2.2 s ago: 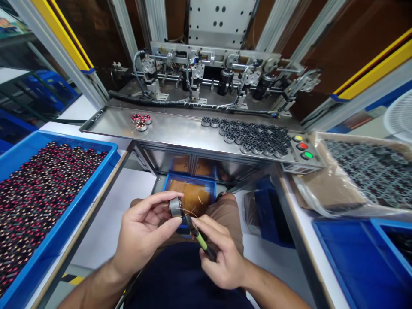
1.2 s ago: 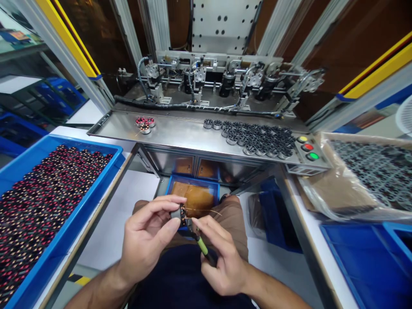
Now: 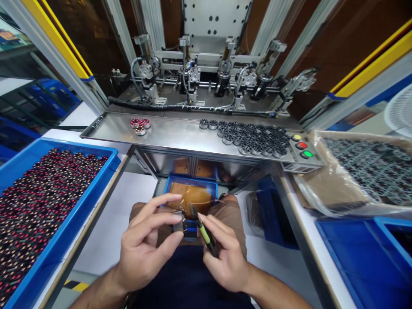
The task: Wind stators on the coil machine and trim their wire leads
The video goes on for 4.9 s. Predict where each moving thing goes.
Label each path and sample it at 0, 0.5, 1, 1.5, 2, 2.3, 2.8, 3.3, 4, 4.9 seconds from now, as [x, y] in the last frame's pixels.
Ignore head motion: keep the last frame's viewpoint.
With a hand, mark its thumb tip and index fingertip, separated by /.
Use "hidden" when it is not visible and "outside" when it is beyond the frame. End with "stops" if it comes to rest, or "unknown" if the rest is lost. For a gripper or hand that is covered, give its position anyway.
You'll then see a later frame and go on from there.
green-handled wire cutters: [203, 233] [217, 249] [208, 256] [205, 253] [216, 233] [218, 228] [214, 230] [177, 132] [165, 128] [170, 127]
copper-wound stator: [180, 223] [175, 217] [175, 218] [174, 219] [171, 215] [158, 210] [151, 210] [129, 224] [23, 257] hidden
left hand: [176, 233]/[178, 219] [171, 226]/[177, 210] [166, 229]/[166, 217] [164, 229]/[165, 218] [165, 227]/[156, 209] [150, 221]/[149, 182] [140, 219]/[147, 184] [129, 235]/[123, 199] [29, 260]/[34, 242] [80, 127]/[91, 125]
right hand: [206, 247]/[195, 215] [225, 274]/[206, 231] [211, 293]/[197, 241] [211, 291]/[190, 245] [218, 269]/[203, 232] [224, 257]/[211, 224] [218, 260]/[203, 224] [184, 143]/[181, 128] [165, 133]/[172, 130] [171, 131]/[174, 126]

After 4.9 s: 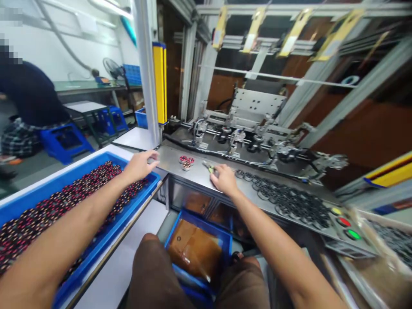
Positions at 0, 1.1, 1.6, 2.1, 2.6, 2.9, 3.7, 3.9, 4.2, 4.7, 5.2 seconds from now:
green-handled wire cutters: [211, 170] [220, 176] stops
red-wound stator: [183, 160] [207, 221] [240, 261] [237, 258] [242, 273] [243, 281] [242, 279] [239, 273] [237, 264] [238, 284] [237, 283]
left hand: [156, 158]/[158, 156] [218, 232]/[213, 197] [251, 280]/[255, 238] [243, 270]/[263, 244] [251, 294]/[258, 249] outside/[258, 246] [254, 303]/[261, 259] [256, 299]/[259, 265] outside/[253, 256] [252, 303]/[257, 274] [244, 302]/[256, 274]
right hand: [212, 173]/[213, 169] [232, 205]/[228, 206] [308, 299]/[300, 298] [263, 308]/[246, 293] [290, 293]/[277, 303] outside [282, 293]/[287, 308] [280, 293]/[287, 308] [270, 291]/[274, 304] [278, 299]/[278, 300] [273, 296]/[278, 285]

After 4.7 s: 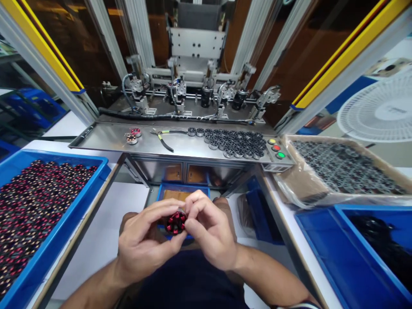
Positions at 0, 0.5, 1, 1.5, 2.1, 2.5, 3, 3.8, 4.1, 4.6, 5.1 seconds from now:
red-wound stator: [176, 222] [178, 222] [172, 220] [174, 225] [172, 223] [175, 227] [184, 228] [183, 221] stops
left hand: [181, 231]/[176, 210] [179, 233]/[178, 210] [182, 229]/[177, 205] [181, 235]/[178, 210] [178, 232]/[176, 206] [186, 237]/[184, 210] [191, 243]/[194, 215] [197, 252]/[182, 194] [177, 230]/[191, 208] [157, 245]/[162, 226] [181, 243]/[177, 214]
right hand: [188, 221]/[192, 221] [186, 220]/[193, 211] [191, 227]/[192, 228] [194, 225]/[193, 231] [194, 230]/[189, 233] [191, 250]/[195, 226] [193, 250]/[191, 248] [200, 223]/[195, 226] [198, 221]/[194, 222] [197, 216]/[195, 222] [199, 220]/[196, 228]

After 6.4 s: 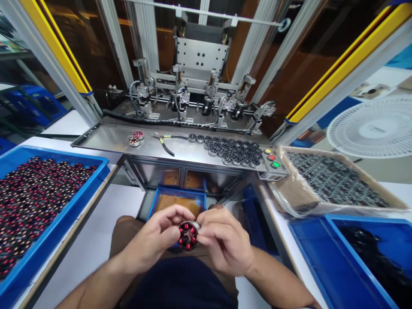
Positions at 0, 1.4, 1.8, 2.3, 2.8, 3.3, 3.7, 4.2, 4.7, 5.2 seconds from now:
red-wound stator: [189, 234] [194, 221] [191, 224] [190, 216] [189, 205] [190, 214] [185, 206] [194, 220] [190, 218] [189, 216]
left hand: [182, 235]/[193, 220] [189, 217]/[202, 219] [176, 200]/[196, 213] [179, 226]/[177, 197] [187, 221]/[190, 202] [189, 228]/[186, 209] [183, 221]/[178, 203] [183, 235]/[174, 194] [185, 230]/[189, 203] [188, 230]/[191, 207]
right hand: [202, 235]/[198, 236] [210, 218]/[205, 223] [207, 217]/[205, 223] [209, 208]/[208, 216] [212, 205]/[211, 213] [213, 210]/[211, 219] [189, 229]/[189, 237] [196, 237]/[187, 216] [196, 241]/[201, 212] [211, 221]/[213, 227]

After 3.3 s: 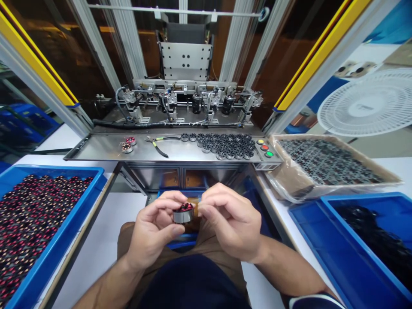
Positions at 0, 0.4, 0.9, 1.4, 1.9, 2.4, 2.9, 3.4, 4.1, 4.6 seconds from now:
green-handled wire cutters: [158, 144] [158, 144] [158, 144] [158, 144] [158, 144] [158, 144] [158, 144] [158, 144] [164, 143] [182, 226]
red-wound stator: [183, 213] [177, 205] [186, 218] [184, 217] [183, 215] [185, 229] [177, 229] [111, 222] [110, 213] [136, 209]
left hand: [183, 226]/[179, 208] [176, 220]/[169, 203] [177, 234]/[165, 195] [181, 229]/[182, 202] [184, 228]/[184, 205] [178, 237]/[190, 219] [173, 234]/[182, 219] [118, 232]/[107, 213] [116, 221]/[105, 201] [142, 215]/[135, 197]
right hand: [202, 206]/[200, 215] [181, 227]/[184, 235] [188, 234]/[181, 215] [190, 238]/[191, 209] [205, 216]/[207, 223] [197, 227]/[201, 233] [186, 244]/[186, 234] [156, 171]/[158, 160] [164, 145]/[166, 143] [182, 247]/[175, 212]

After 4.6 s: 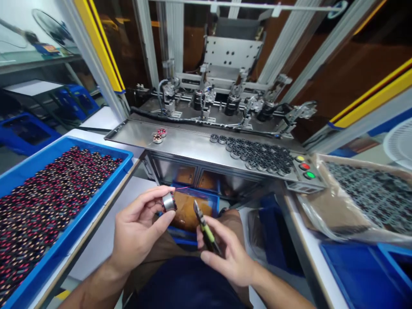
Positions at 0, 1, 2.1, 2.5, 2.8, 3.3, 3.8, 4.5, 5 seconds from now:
green-handled wire cutters: [207, 231] [213, 242] [211, 244] [212, 239] [223, 239] [233, 262] [224, 260] [227, 248] [218, 233]
red-wound stator: [169, 203] [189, 209] [190, 219] [191, 220] [195, 222] [194, 219] [193, 219] [191, 218] [181, 213]
left hand: [173, 210]/[169, 190] [190, 220]/[191, 200] [185, 227]/[192, 217] [186, 228]/[194, 218] [189, 230]/[194, 209] [185, 224]/[200, 221] [182, 225]/[195, 219] [181, 225]/[190, 215] [175, 221]/[182, 213]
right hand: [203, 253]/[199, 214] [214, 259]/[202, 226] [211, 263]/[202, 220] [213, 257]/[204, 221] [224, 259]/[214, 221] [247, 301]/[227, 244] [237, 300]/[213, 241] [232, 287]/[220, 234] [222, 267]/[211, 220]

